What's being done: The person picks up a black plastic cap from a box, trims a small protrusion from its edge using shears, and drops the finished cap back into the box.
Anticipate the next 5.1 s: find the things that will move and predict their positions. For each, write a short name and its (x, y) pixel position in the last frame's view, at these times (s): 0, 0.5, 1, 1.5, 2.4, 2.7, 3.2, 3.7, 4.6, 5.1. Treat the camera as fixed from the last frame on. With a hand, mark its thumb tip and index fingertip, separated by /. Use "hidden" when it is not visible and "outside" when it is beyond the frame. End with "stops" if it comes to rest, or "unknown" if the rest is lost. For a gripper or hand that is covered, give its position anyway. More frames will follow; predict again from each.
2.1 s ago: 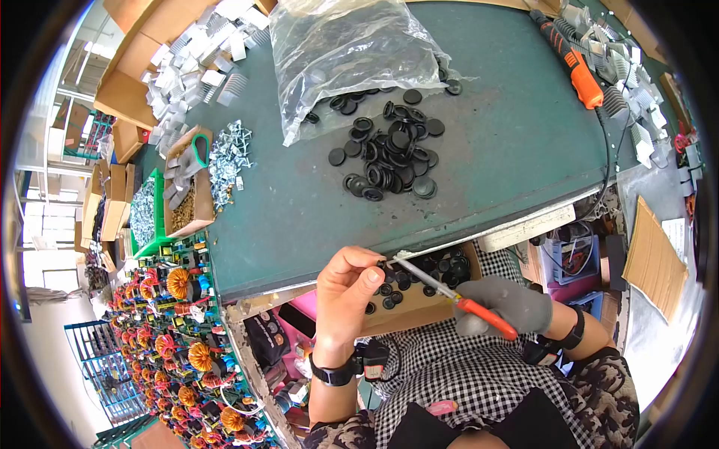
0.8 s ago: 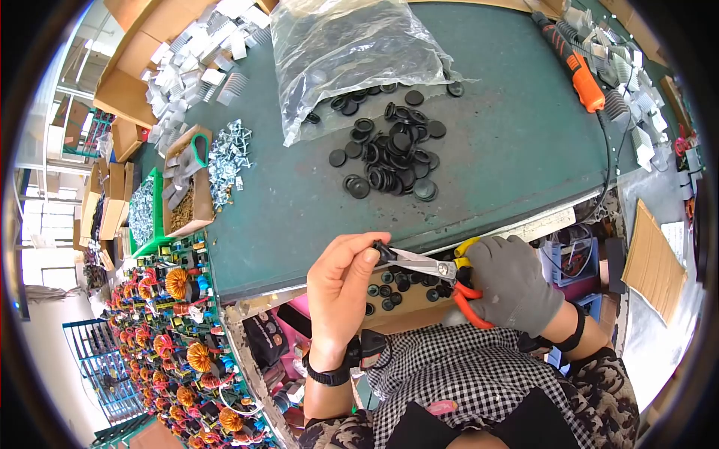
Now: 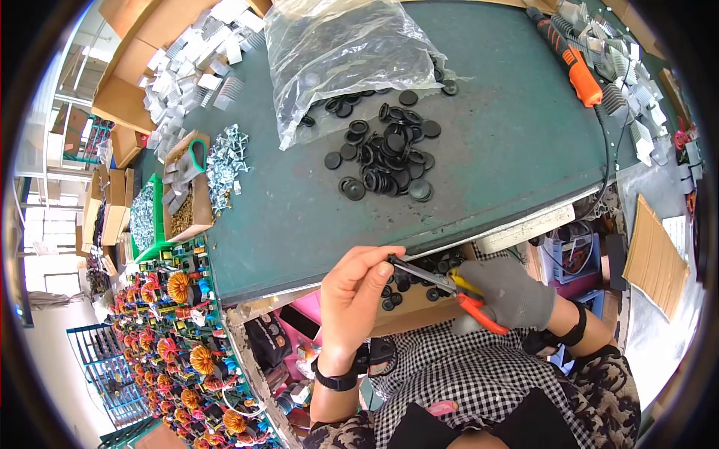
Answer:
scissors with orange and yellow handles: (449, 285) (469, 277) (447, 284) (463, 253) (484, 269) (447, 296) (435, 300) (445, 308) (455, 282) (442, 279)
black plastic cap: (355, 191) (360, 215) (365, 244) hidden hidden (384, 301) (363, 290) (384, 294) hidden hidden
black plastic cap: (347, 185) (347, 185) (347, 185) (347, 185) (347, 185) (347, 185) (347, 185) (347, 185) (354, 210) (377, 261)
left hand: (390, 265)/(398, 251) (377, 222)/(367, 194) (367, 253)/(355, 250) (387, 283)/(387, 271) (439, 290)/(442, 272) (380, 310)/(383, 283) (357, 293)/(358, 280) (374, 296)/(380, 283) (363, 223)/(350, 203) (366, 258)/(371, 244)
right hand: (454, 321)/(471, 283) (468, 325)/(479, 290) (449, 337)/(463, 279) (454, 310)/(476, 261) (475, 327)/(493, 275) (457, 341)/(471, 286) (447, 333)/(465, 291) (450, 355)/(461, 302) (453, 340)/(471, 283) (444, 322)/(473, 270)

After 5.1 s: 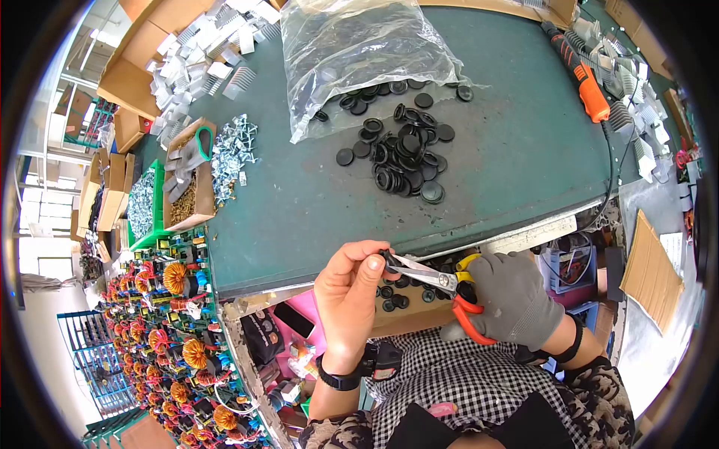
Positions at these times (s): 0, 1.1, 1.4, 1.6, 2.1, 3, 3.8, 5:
scissors with orange and yellow handles: (449, 282) (499, 260) (503, 266) (481, 277) (452, 279) (455, 299) (469, 279) (449, 296)
black plastic cap: hidden hidden hidden (403, 225) (385, 256) (405, 271) hidden hidden
black plastic cap: hidden hidden hidden hidden hidden hidden (368, 210) (399, 273)
left hand: (379, 257)/(384, 243) (426, 252)/(432, 229) (424, 203)/(418, 192) (407, 235)/(395, 235) (375, 265)/(384, 238) (391, 268)/(399, 263) (373, 222)/(363, 198) (390, 276)/(397, 261)
right hand: (450, 324)/(480, 274) (491, 318)/(503, 287) (494, 318)/(504, 284) (477, 328)/(494, 280) (453, 330)/(481, 271) (462, 348)/(465, 305) (466, 336)/(487, 282) (454, 345)/(468, 292)

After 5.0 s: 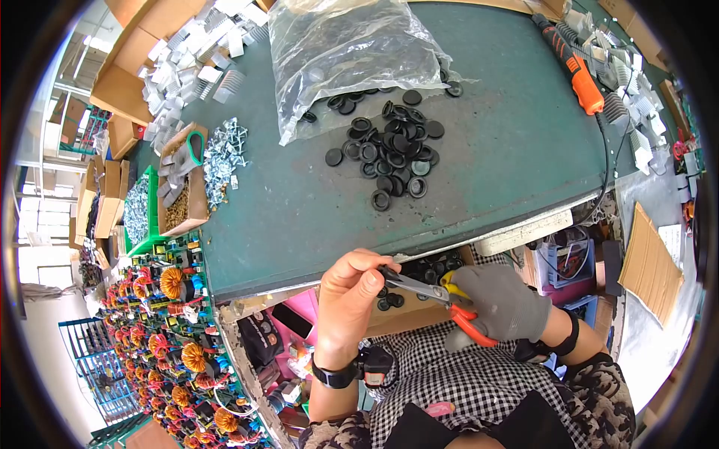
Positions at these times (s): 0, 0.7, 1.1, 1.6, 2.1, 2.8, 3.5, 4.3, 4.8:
scissors with orange and yellow handles: (442, 295) (461, 284) (441, 278) (443, 282) (456, 290) (464, 276) (443, 282) (478, 271) (467, 279)
black plastic cap: (381, 201) (379, 202) (380, 251) (386, 257) (394, 261) hidden hidden hidden hidden
black plastic cap: hidden hidden (390, 189) (390, 189) (390, 189) (363, 215) (383, 255) hidden hidden
black plastic cap: hidden hidden (397, 185) (397, 185) (397, 185) (397, 185) (397, 185) (397, 185) (387, 217)
left hand: (378, 277)/(386, 262) (388, 212)/(378, 185) (371, 255)/(379, 243) (368, 258)/(380, 246) (385, 266)/(382, 250) (372, 225)/(360, 225) (369, 255)/(373, 253) (412, 288)/(411, 257) (396, 227)/(381, 224)
right hand: (447, 345)/(461, 290) (463, 334)/(477, 301) (440, 329)/(470, 274) (450, 317)/(470, 278) (463, 330)/(471, 300) (463, 326)/(476, 288) (450, 323)/(476, 281) (471, 311)/(486, 290) (463, 331)/(483, 285)

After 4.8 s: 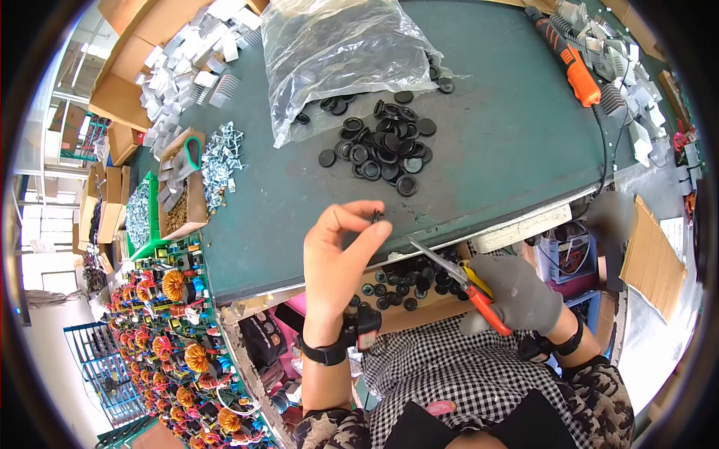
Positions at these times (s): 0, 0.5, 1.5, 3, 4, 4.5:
scissors with orange and yellow handles: (462, 277) (436, 273) (445, 295) (437, 265) (476, 264) (460, 278)
black plastic cap: (376, 217) (371, 245) (385, 263) hidden hidden hidden
black plastic cap: (407, 185) (407, 185) (407, 185) (379, 236) hidden hidden
left hand: (387, 226)/(372, 223) (356, 248)/(369, 239) (378, 266)/(375, 262) (363, 242)/(377, 234) (399, 283)/(398, 263) (381, 224)/(369, 218)
right hand: (458, 329)/(478, 283) (438, 319)/(468, 269) (454, 338)/(457, 306) (435, 303)/(475, 269) (473, 318)/(484, 290) (458, 336)/(476, 289)

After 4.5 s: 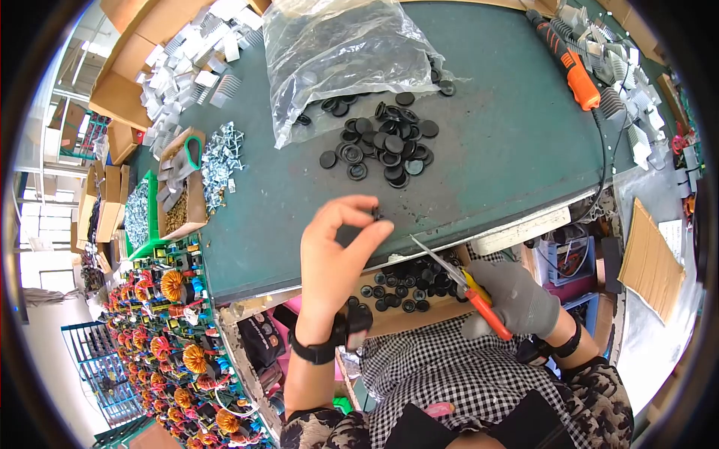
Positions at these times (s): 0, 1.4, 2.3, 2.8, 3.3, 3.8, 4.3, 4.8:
scissors with orange and yellow handles: (461, 280) (456, 290) (432, 283) (428, 281) (433, 287) (520, 207) (374, 70) (336, 65)
black plastic cap: (376, 214) (380, 263) hidden hidden hidden hidden hidden hidden
black plastic cap: (328, 159) (328, 159) (351, 248) (362, 258) (377, 266) hidden hidden hidden
clear plastic bag of black caps: (343, 54) (343, 54) (343, 54) (343, 54) (343, 54) (343, 54) (327, 25) (334, 28)
left hand: (382, 225)/(371, 220) (388, 275)/(383, 256) (351, 253)/(345, 251) (349, 258)/(359, 247) (356, 265)/(376, 253) (389, 287)/(381, 253) (331, 114)/(331, 93) (326, 78)/(308, 67)
right hand: (459, 338)/(476, 291) (461, 333)/(467, 304) (435, 338)/(456, 280) (432, 324)/(464, 276) (438, 330)/(460, 278) (491, 263)/(502, 221) (375, 105)/(384, 59) (353, 90)/(360, 52)

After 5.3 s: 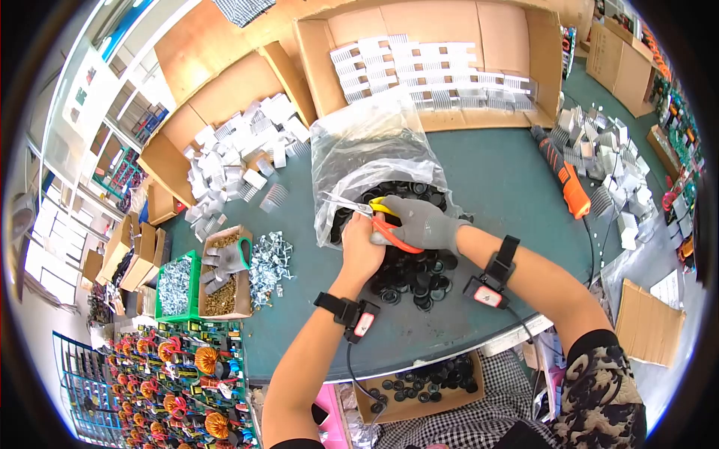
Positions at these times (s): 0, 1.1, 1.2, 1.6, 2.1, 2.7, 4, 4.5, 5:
scissors with orange and yellow handles: (366, 210) (482, 300) (481, 326) (468, 361) (456, 377) (440, 382) (470, 374) (449, 384) (445, 386)
black plastic cap: hidden (385, 337) (381, 335) (379, 323) (376, 353) (393, 367) hidden hidden hidden
black plastic cap: hidden hidden hidden hidden (394, 331) (394, 331) (398, 338) (401, 373) (401, 374)
bunch of black plastic caps: (399, 257) (410, 279) stops
left hand: (383, 219)/(378, 219) (385, 342)/(374, 338) (378, 341)/(369, 337) (378, 331)/(373, 324) (386, 360)/(372, 358) (379, 368)/(390, 363) (393, 344)/(385, 344) (389, 377)/(399, 363) (386, 371)/(397, 369)
right hand: (375, 238)/(380, 209) (460, 344)/(480, 294) (467, 376)/(482, 325) (460, 409)/(472, 360) (456, 420)/(469, 371) (449, 411)/(471, 381) (467, 412)/(473, 384) (452, 422)/(469, 376) (452, 413)/(473, 384)

